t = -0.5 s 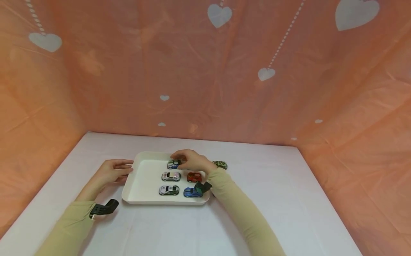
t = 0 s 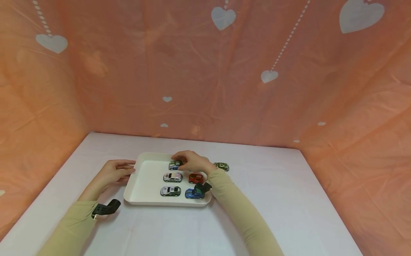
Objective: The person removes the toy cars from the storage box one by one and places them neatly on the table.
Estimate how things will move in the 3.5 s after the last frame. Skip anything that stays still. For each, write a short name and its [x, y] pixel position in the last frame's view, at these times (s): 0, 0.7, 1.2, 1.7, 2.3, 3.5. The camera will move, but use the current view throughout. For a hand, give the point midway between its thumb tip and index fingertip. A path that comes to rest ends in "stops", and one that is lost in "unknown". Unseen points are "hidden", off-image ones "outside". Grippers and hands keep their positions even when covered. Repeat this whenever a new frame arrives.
small blue and white toy car: [175, 166] [176, 166] [175, 167] [175, 168] [176, 169] [222, 161]
right hand: [172, 164] [173, 165] [173, 166] [173, 168] [173, 168] [220, 161]

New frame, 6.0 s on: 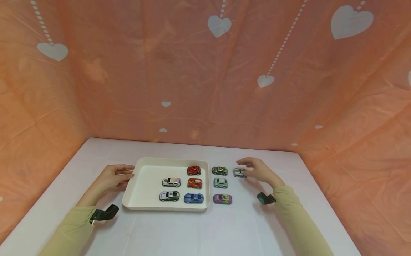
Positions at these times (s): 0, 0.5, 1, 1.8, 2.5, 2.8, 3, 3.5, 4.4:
right hand: [238, 168] [225, 165] [207, 163] [178, 168] [170, 178] [169, 180] stops

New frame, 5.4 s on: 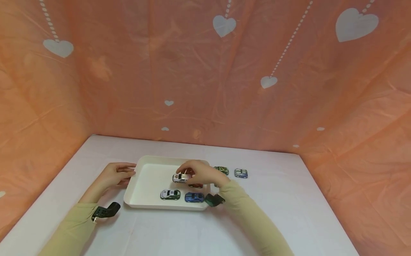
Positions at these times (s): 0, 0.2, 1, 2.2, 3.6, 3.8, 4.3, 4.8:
white and pink toy car: [182, 178] [189, 177] [232, 178] [243, 185] stops
right hand: [178, 179] [186, 177] [228, 178] [243, 185] [232, 175] [223, 173] [200, 171] [180, 176]

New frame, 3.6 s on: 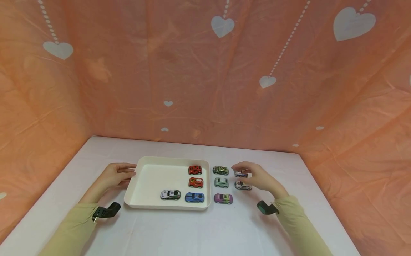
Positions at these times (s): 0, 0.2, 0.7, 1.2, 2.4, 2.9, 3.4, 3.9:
right hand: [232, 174] [223, 172] [200, 171] [180, 176] [168, 194] stops

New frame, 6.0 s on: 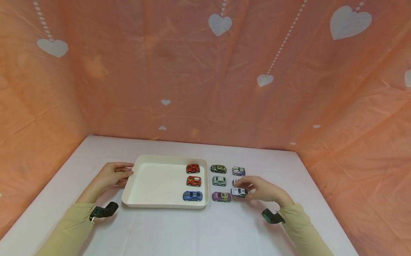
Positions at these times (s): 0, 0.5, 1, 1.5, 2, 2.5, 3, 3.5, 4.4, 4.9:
right hand: [238, 193] [243, 197] [244, 198] [243, 198] [244, 198] [244, 198] [241, 192] [227, 178] [196, 165] [189, 165]

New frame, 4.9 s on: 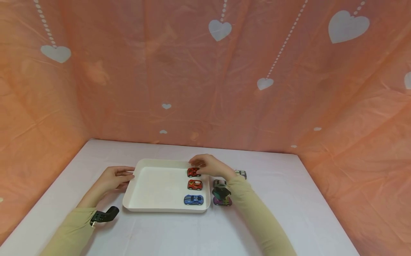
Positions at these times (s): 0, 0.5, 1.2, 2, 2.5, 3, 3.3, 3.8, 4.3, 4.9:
red toy car with dark markings: [194, 172] [194, 172] [190, 173] [188, 173] [188, 173] [188, 174] [188, 173] [191, 171] [207, 168] [236, 169]
right hand: [190, 168] [190, 169] [187, 172] [187, 173] [187, 174] [186, 174] [186, 174] [189, 171] [206, 169] [233, 169]

